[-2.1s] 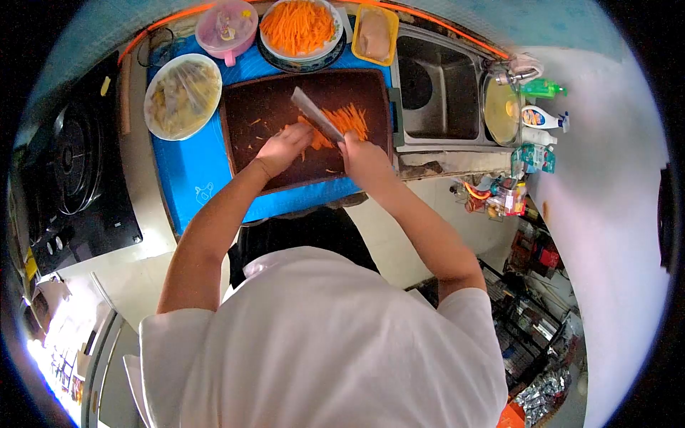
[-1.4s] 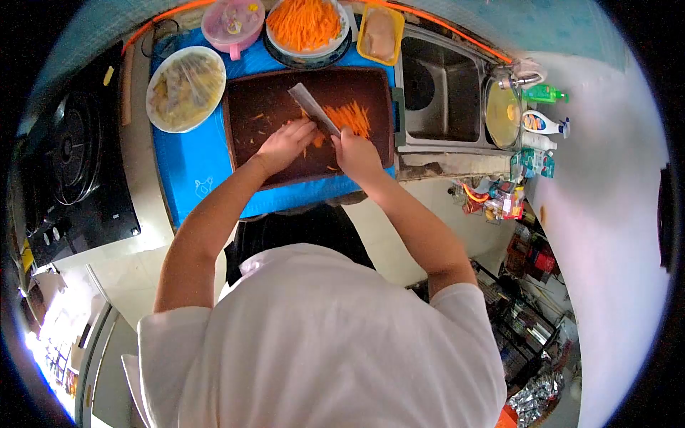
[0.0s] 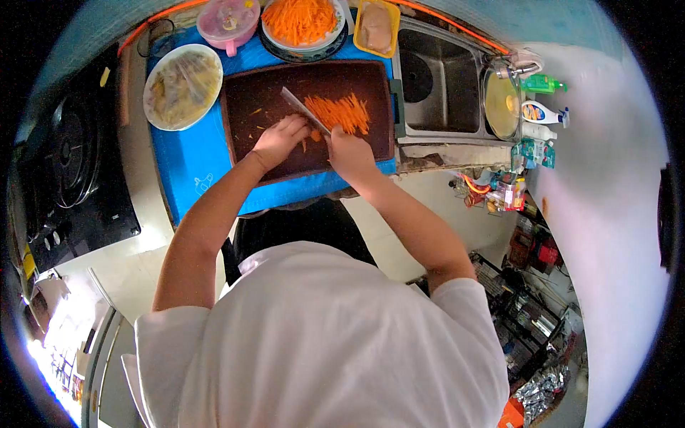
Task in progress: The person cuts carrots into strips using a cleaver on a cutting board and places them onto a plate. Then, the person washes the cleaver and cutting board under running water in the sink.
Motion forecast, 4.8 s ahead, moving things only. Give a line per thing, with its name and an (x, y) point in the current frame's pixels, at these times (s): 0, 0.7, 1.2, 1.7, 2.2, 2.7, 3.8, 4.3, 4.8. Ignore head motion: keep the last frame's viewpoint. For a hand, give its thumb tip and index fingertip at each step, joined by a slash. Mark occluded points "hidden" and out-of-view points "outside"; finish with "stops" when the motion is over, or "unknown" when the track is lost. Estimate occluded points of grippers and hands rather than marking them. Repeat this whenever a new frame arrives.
steel cleaver with brown handle: (307, 112) (307, 115) (301, 114) (301, 112) (301, 109) (297, 117) (297, 112) (296, 113) (289, 117)
left hand: (295, 141)/(306, 131) (291, 141)/(302, 129) (289, 142)/(299, 131) (289, 144)/(298, 131) (287, 142)/(295, 132) (286, 143)/(294, 132) (274, 149)/(289, 134) (277, 149)/(290, 134) (280, 148)/(289, 135)
right hand: (328, 139)/(338, 140) (334, 143)/(341, 142) (324, 138)/(334, 137) (325, 134)/(335, 132) (327, 134)/(338, 132) (321, 140)/(333, 137) (319, 137)/(332, 135) (318, 138)/(330, 139) (314, 141)/(322, 138)

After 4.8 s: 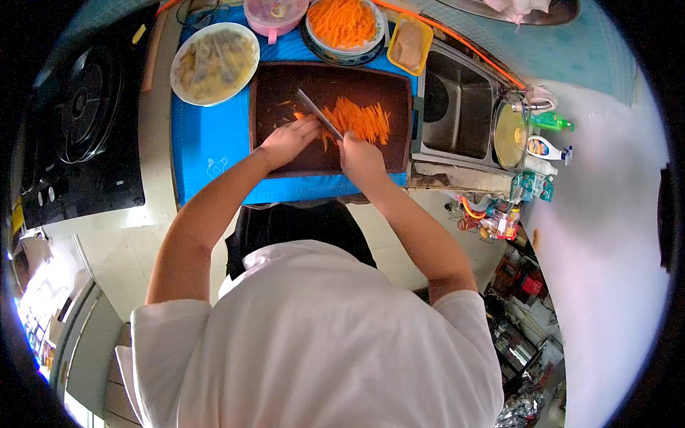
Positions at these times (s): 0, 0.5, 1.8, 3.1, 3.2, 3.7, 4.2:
steel cleaver with brown handle: (320, 114) (319, 112) (321, 119) (321, 121) (320, 119) (318, 131) (358, 129)
left hand: (304, 143)/(315, 133) (301, 142)/(315, 133) (297, 141)/(310, 131) (299, 141)/(309, 130) (299, 141)/(309, 130) (258, 137)/(267, 125) (312, 116)/(313, 107)
right hand: (340, 142)/(348, 141) (338, 140)/(348, 138) (340, 146)/(352, 146) (338, 147)/(349, 148) (336, 147)/(347, 148) (332, 155)/(343, 154) (364, 155)/(371, 153)

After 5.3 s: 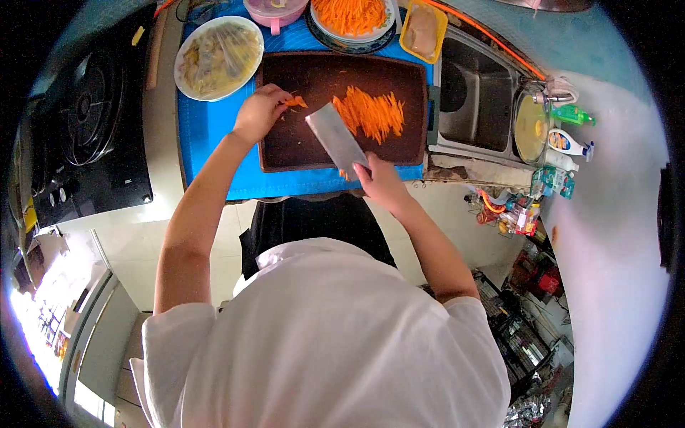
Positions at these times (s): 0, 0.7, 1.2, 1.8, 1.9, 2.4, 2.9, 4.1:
steel cleaver with brown handle: (337, 139) (346, 116) (359, 121) (366, 111) (358, 110) (354, 114) (344, 116) (340, 110)
left hand: (286, 106)/(287, 99) (313, 128)/(325, 119) (319, 132)/(323, 120) (310, 137)/(328, 130) (320, 136)/(336, 128) (321, 130)/(338, 124) (323, 133)/(331, 126) (321, 128)/(332, 120)
right hand: (357, 165)/(366, 159) (360, 145)/(370, 146) (369, 150)/(378, 147) (376, 139)/(384, 138) (371, 139)/(381, 138) (367, 144)/(377, 145) (366, 156)/(369, 149) (356, 141)/(366, 140)

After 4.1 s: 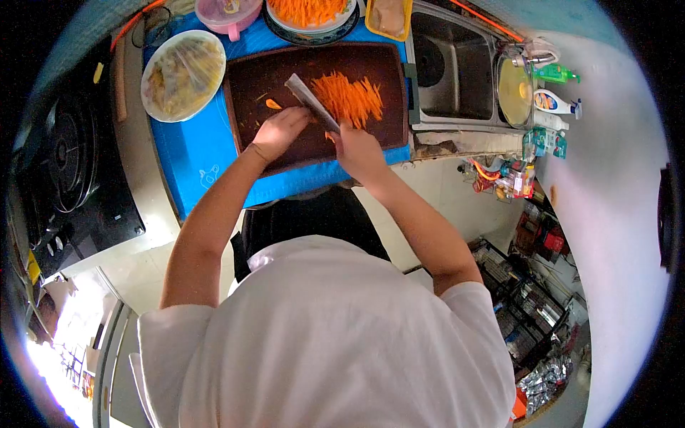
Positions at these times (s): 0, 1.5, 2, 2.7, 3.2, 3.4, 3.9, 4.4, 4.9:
steel cleaver with brown handle: (314, 105) (353, 96) (386, 91) (356, 137) (363, 138) (365, 136) (413, 104) (390, 101) (362, 104)
bunch of orange carrot strips: (348, 98) (348, 98) (343, 93) (378, 96) (378, 96) (378, 96) (378, 96) (374, 93) (362, 90)
left hand: (297, 126)/(308, 116) (299, 116)/(308, 106) (354, 113)/(337, 92) (367, 128)/(371, 71) (381, 110)/(386, 65) (377, 101)/(377, 52) (343, 93)/(323, 68) (376, 98)/(352, 72) (378, 97)/(368, 79)
right hand: (334, 134)/(346, 131) (364, 123)/(372, 117) (386, 120)/(385, 120) (396, 148)/(401, 140) (401, 149)/(404, 147) (402, 150)/(406, 147) (430, 132)/(427, 140) (409, 120)/(409, 132) (382, 126)/(385, 133)

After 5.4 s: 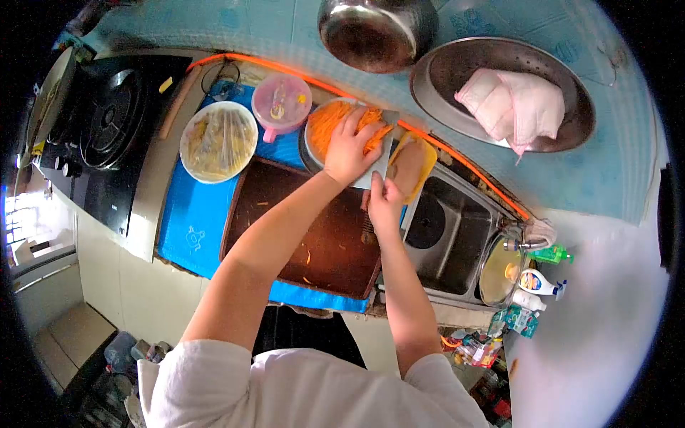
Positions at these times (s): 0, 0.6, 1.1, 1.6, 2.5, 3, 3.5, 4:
steel cleaver with brown handle: (370, 158) (378, 171) (393, 193) (401, 203) (374, 257) (382, 276) (385, 279) (385, 216)
bunch of orange carrot strips: (366, 128) (355, 122) (357, 133) (349, 132) stops
left hand: (379, 146)/(381, 122) (363, 134)/(372, 116) (364, 141)/(372, 122) (374, 142)/(377, 127) (261, 205)/(256, 198) (306, 264)/(312, 258) (352, 159)/(353, 151) (338, 99)/(350, 103)
right hand: (375, 173)/(369, 188) (387, 191)/(380, 203) (400, 217)/(394, 229) (409, 228)/(400, 241) (381, 282)/(381, 292) (387, 303)/(385, 312) (391, 306)/(387, 313) (393, 253)/(392, 259)

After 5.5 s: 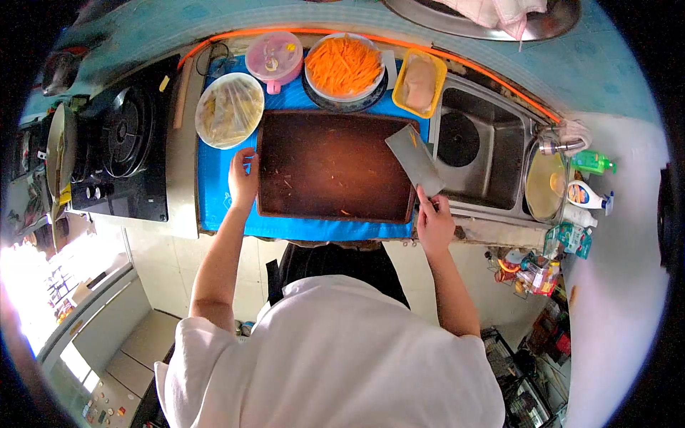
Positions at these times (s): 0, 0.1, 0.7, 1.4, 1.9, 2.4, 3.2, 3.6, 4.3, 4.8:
steel cleaver with brown handle: (414, 160) (404, 161) (386, 165) (384, 165) (384, 165) (384, 165) (384, 165) (384, 165) (384, 165) hidden
black round sharpening stone with center hole: (457, 139) (457, 139) (457, 139) (457, 139) (458, 139) (465, 143) (483, 295) (454, 286) (441, 228) (439, 215)
pale cloth curtain: hidden hidden hidden hidden hidden hidden (531, 277) (495, 238) (503, 235) (503, 235)
left hand: (256, 156)/(253, 151) (261, 163)/(256, 156) (334, 179)/(335, 173) (472, 200)/(470, 185) (460, 138)/(450, 112) (469, 144)/(469, 114) (492, 296)/(502, 269) (494, 249)/(489, 234) (480, 283)/(485, 268) (421, 245)/(424, 241)
right hand: (426, 209)/(420, 188) (415, 209)/(407, 190) (386, 214)/(400, 201) (475, 148)/(482, 146) (512, 218)/(510, 215) (509, 251)/(509, 246) (491, 316)/(488, 308) (461, 298)/(459, 296) (444, 237)/(443, 237) (441, 223)/(439, 223)

